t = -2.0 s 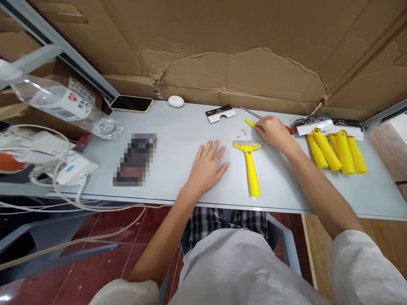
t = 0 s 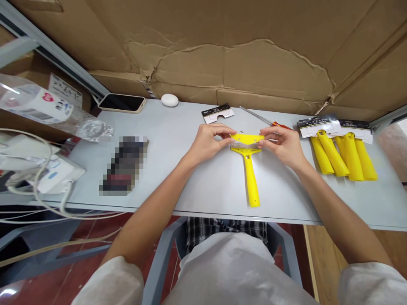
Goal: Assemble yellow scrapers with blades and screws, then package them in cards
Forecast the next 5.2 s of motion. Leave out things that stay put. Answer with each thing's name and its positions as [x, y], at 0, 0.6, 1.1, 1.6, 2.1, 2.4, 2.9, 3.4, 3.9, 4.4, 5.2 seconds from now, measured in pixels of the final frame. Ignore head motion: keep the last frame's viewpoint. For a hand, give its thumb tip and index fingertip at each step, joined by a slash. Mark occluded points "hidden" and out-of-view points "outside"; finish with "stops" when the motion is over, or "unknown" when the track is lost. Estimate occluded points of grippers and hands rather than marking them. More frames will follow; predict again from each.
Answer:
yellow scraper cover plate: [247, 138] [247, 146] stops
left hand: [236, 140]/[236, 136] [235, 147]/[237, 145] [233, 149]/[237, 147] [230, 149]/[233, 145] [231, 149]/[233, 146] [231, 148]/[231, 148] [232, 149]/[235, 150] [233, 147]/[235, 151] [232, 148]/[237, 150] [233, 147]/[237, 152] [232, 148]/[235, 147]
right hand: [256, 143]/[259, 135] [258, 147]/[256, 145] [258, 148]/[255, 147] [254, 156]/[252, 146] [257, 152]/[252, 149] stops

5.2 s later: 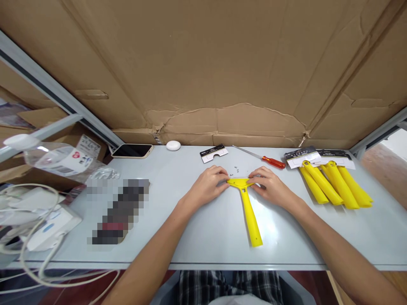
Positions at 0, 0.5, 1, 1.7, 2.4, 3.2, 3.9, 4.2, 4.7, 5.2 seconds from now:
left hand: [228, 183]/[231, 182] [228, 182]/[233, 186] [227, 180]/[233, 184] [224, 204]/[223, 188] [222, 196]/[223, 183] [226, 192]/[226, 179] [225, 195]/[224, 180] [219, 177]/[221, 172] [220, 168]/[228, 168] [220, 171]/[229, 171]
right hand: [253, 184]/[246, 185] [253, 183]/[246, 185] [254, 183]/[246, 183] [258, 201]/[259, 182] [258, 201]/[258, 183] [258, 201]/[258, 183] [258, 202]/[259, 184] [265, 190]/[259, 186] [245, 168]/[239, 169] [244, 170]/[239, 173]

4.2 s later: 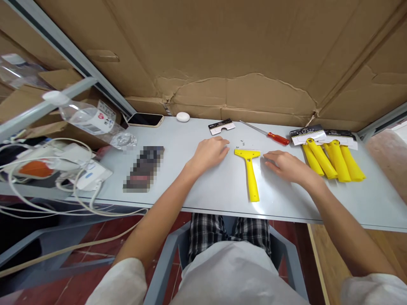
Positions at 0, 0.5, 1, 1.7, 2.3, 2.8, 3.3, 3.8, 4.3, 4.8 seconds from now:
left hand: [226, 147]/[228, 145] [227, 141]/[234, 142] [227, 144]/[234, 145] [227, 144]/[235, 146] [229, 147]/[235, 147] [225, 150]/[230, 154] [227, 151]/[235, 154] [227, 151]/[234, 154] [226, 150]/[233, 153] [224, 146]/[231, 149]
right hand: [267, 162]/[261, 160] [250, 143]/[244, 144] [249, 145]/[244, 147] [248, 145]/[246, 146] [244, 154]/[244, 155] [249, 150]/[246, 155] [248, 151]/[244, 155] [248, 151]/[243, 156] [255, 142]/[249, 145] [268, 147]/[262, 147]

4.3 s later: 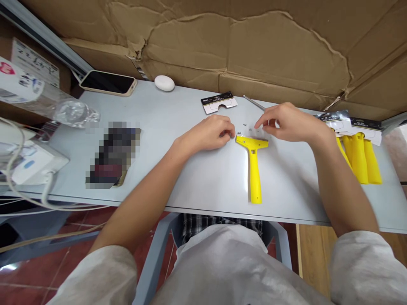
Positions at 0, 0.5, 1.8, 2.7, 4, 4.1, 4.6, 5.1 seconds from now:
yellow scraper with blade: [254, 169] [254, 169] [254, 169] [254, 169] [247, 159] [247, 160] [249, 155] [250, 155]
small metal screw: [251, 130] [251, 130] [251, 130] [251, 130] [269, 134] stops
left hand: [225, 136]/[233, 140] [223, 130]/[230, 134] [223, 127]/[232, 120] [224, 127]/[233, 121] [247, 175]/[243, 168] [246, 173]/[243, 166] [249, 157]/[250, 138] [246, 159]/[250, 141]
right hand: [264, 129]/[255, 131] [276, 135]/[269, 133] [273, 134]/[264, 128] [256, 123]/[249, 122] [270, 133]/[266, 134] stops

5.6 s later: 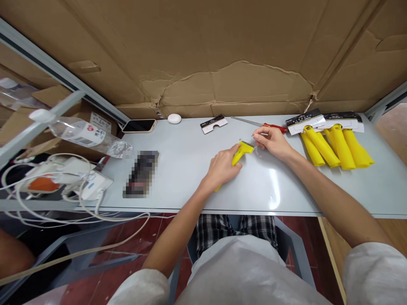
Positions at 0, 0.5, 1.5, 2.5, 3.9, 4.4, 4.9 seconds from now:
yellow scraper with blade: [235, 160] [226, 163] stops
red-handled screwdriver: [263, 125] [263, 125] [263, 125] [263, 125] [282, 117] [276, 120] [276, 124]
small metal screw: [253, 136] [245, 142] [242, 144] hidden [234, 141] stops
left hand: [235, 164]/[241, 146] [236, 161]/[235, 155] [237, 163]/[236, 159] [231, 161]/[228, 159] stops
right hand: [250, 136]/[253, 137] [243, 142]/[246, 144] [241, 144]/[242, 145] [270, 130]/[266, 125] [296, 104]/[311, 96] [287, 111]/[308, 102] [295, 118]/[308, 99]

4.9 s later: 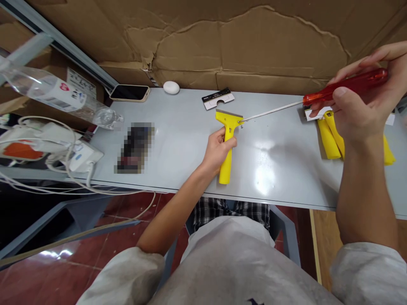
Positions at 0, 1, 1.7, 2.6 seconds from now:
right hand: [335, 96]/[356, 70] [319, 102]/[341, 64] [316, 94]/[342, 60] [322, 100]/[368, 50]

